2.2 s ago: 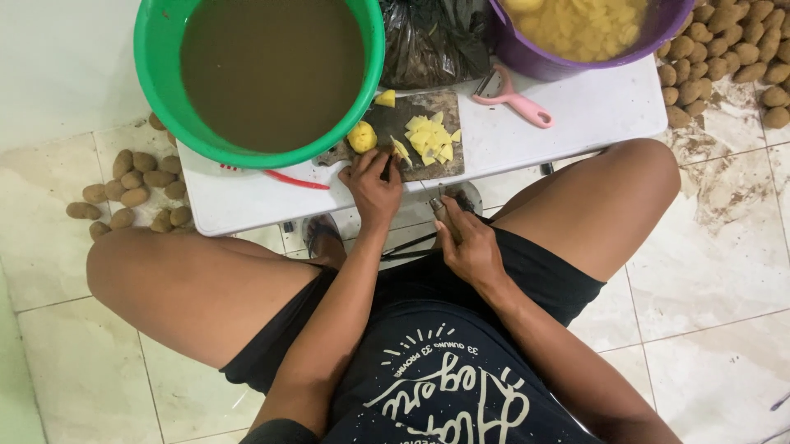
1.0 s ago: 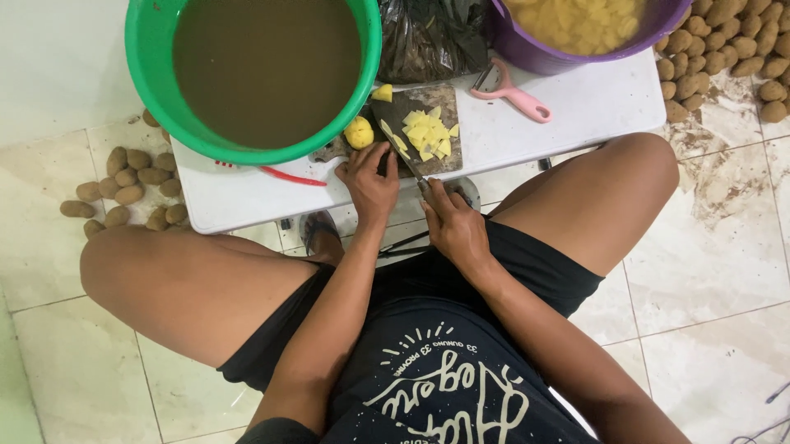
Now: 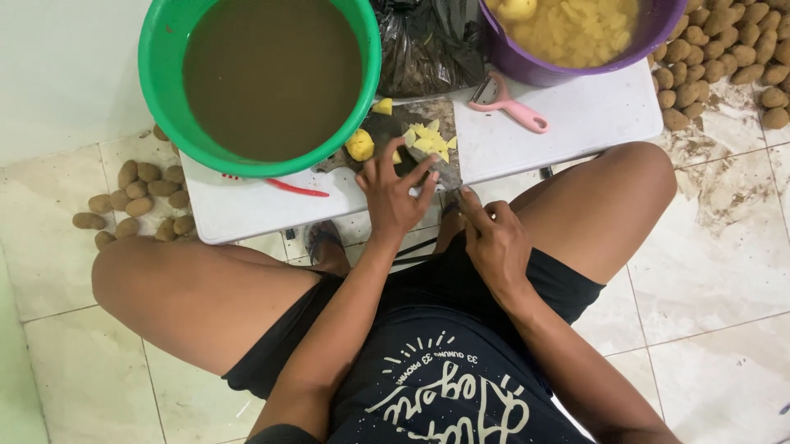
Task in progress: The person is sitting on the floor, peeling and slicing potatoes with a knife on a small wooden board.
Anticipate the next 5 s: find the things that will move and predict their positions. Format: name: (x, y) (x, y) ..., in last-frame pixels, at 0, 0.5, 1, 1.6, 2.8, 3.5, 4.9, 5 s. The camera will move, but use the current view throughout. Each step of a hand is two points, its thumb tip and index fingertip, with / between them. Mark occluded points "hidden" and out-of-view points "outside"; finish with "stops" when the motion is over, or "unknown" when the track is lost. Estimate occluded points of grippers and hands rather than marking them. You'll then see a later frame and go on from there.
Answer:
kitchen knife: (449, 181) (466, 193) (477, 197) (425, 195) (419, 191) stops
left hand: (437, 172)/(438, 161) (434, 162)/(432, 142) (438, 169)/(435, 150) (394, 165)/(386, 156) (390, 164)/(383, 154) stops
right hand: (465, 213)/(461, 191) (487, 229)/(480, 203) (505, 233)/(496, 205) (437, 233)/(439, 200) stops

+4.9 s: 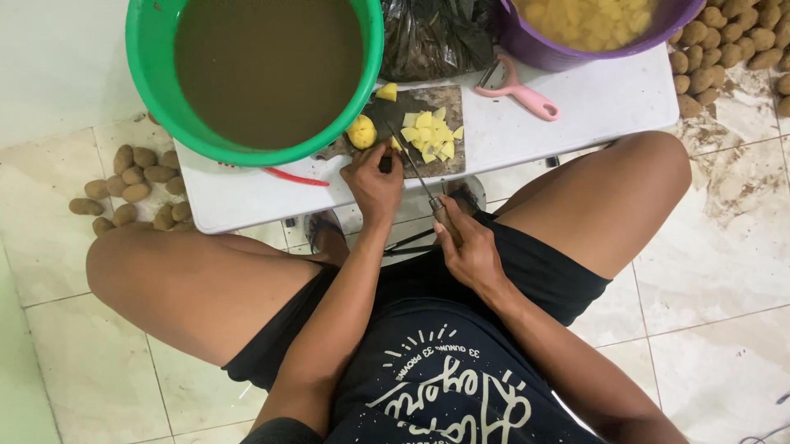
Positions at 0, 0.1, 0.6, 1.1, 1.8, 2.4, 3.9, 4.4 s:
kitchen knife: (425, 186) (422, 184) (417, 182) (415, 182) (422, 176) (431, 189) (481, 189) (506, 192)
left hand: (395, 153)/(392, 139) (394, 152)/(390, 139) (394, 153)/(385, 143) (393, 152)/(388, 140) (397, 145)/(396, 141) (390, 147)/(392, 141) (449, 140)/(437, 116) (434, 128)/(429, 118)
right hand: (438, 224)/(442, 193) (437, 224)/(442, 193) (428, 223)/(431, 193) (431, 218)/(432, 187) (432, 214)/(438, 184) (442, 228)/(447, 197) (513, 225)/(495, 205) (536, 236)/(526, 212)

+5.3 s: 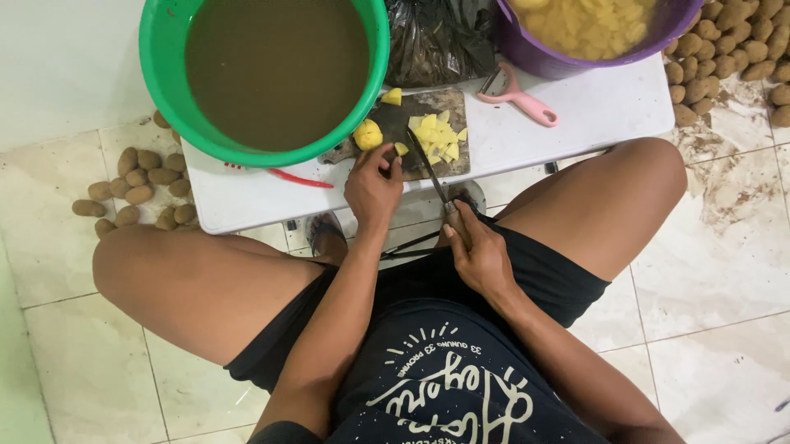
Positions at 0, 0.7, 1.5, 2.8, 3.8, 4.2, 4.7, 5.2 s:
kitchen knife: (438, 189) (439, 190) (434, 189) (423, 182) (428, 192) (430, 196) (426, 188) (430, 198)
right hand: (451, 229)/(458, 198) (452, 230)/(458, 201) (449, 229)/(453, 197) (437, 227)/(438, 193) (442, 235)/(440, 204) (445, 239)/(444, 208) (439, 231)/(437, 198) (447, 242)/(445, 210)

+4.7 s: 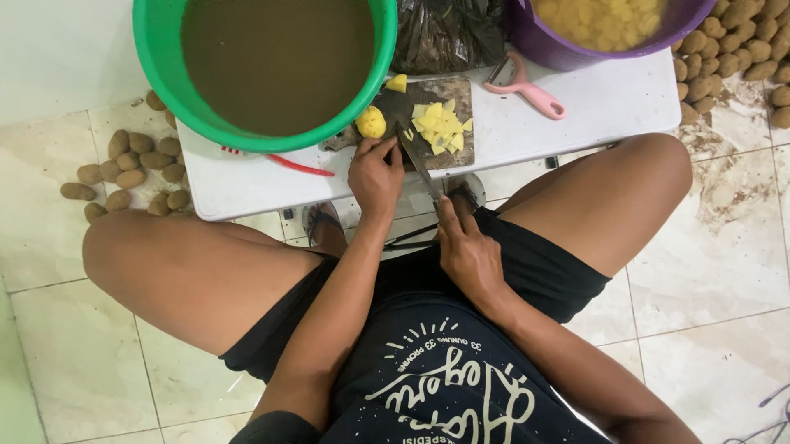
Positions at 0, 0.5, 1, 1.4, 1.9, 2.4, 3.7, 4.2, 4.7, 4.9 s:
kitchen knife: (428, 183) (432, 193) (427, 181) (427, 183) (430, 185) (438, 196) (444, 198) (466, 187) (479, 188) (472, 183)
left hand: (393, 146)/(393, 138) (392, 147)/(395, 139) (394, 150)/(392, 142) (393, 148)/(392, 140) (395, 145)/(395, 137) (395, 149)/(394, 142) (397, 145)/(397, 141) (437, 149)/(401, 128) (412, 138)/(404, 129) (408, 152)/(399, 136)
right hand: (440, 226)/(439, 193) (448, 238)/(447, 205) (443, 227)/(443, 195) (445, 228)/(441, 198) (448, 231)/(444, 200) (456, 242)/(453, 211) (462, 244)/(457, 213) (494, 225)/(474, 202) (515, 227)/(490, 207) (506, 221)/(483, 200)

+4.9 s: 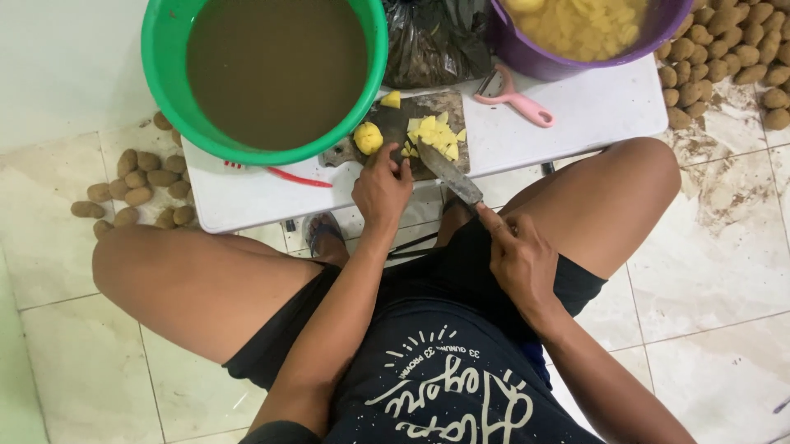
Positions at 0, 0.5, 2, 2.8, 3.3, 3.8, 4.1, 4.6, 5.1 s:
kitchen knife: (465, 190) (474, 193) (457, 182) (435, 191) (424, 171) (428, 174) stops
peeled potato wedge: (390, 100) (390, 100) (401, 108) (403, 164) (395, 170) (398, 168) (401, 178) (407, 179) (402, 159)
left hand: (403, 162)/(394, 147) (403, 163)/(403, 146) (404, 126)/(401, 101) (402, 170)/(401, 156) (407, 170)/(398, 160) (401, 175)/(400, 157) (400, 187)/(402, 166) (407, 188)/(404, 170) (410, 167)/(407, 165)
right hand: (500, 226)/(477, 206) (491, 231)/(475, 206) (463, 229)/(475, 197) (448, 231)/(454, 201) (437, 209)/(444, 178) (439, 215)/(447, 185) stops

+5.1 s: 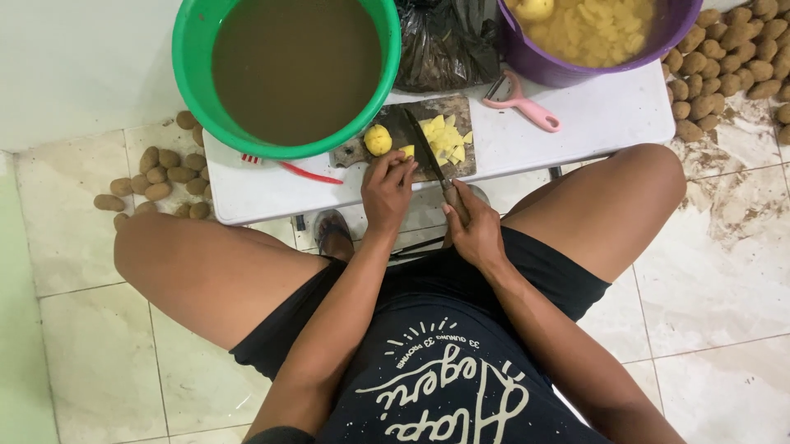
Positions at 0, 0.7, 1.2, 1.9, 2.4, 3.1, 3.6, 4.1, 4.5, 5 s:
kitchen knife: (436, 169) (433, 170) (438, 179) (427, 168) (437, 190) (439, 190) (434, 185) (433, 190) (442, 191) (440, 181)
peeled potato wedge: (406, 152) (412, 148) (414, 141) (409, 135) (410, 142) stops
left hand: (414, 161)/(411, 159) (407, 152)/(409, 142) (410, 151)/(408, 136) (405, 148)/(408, 132) (408, 149)/(408, 134) stops
right hand: (446, 207)/(453, 180) (448, 211)/(453, 184) (451, 219)/(456, 189) (440, 209)/(445, 181) (448, 231)/(453, 201) (453, 233)/(460, 204) (446, 223)/(453, 194) (443, 228)/(451, 199) (456, 233)/(464, 203) (455, 221)/(463, 192)

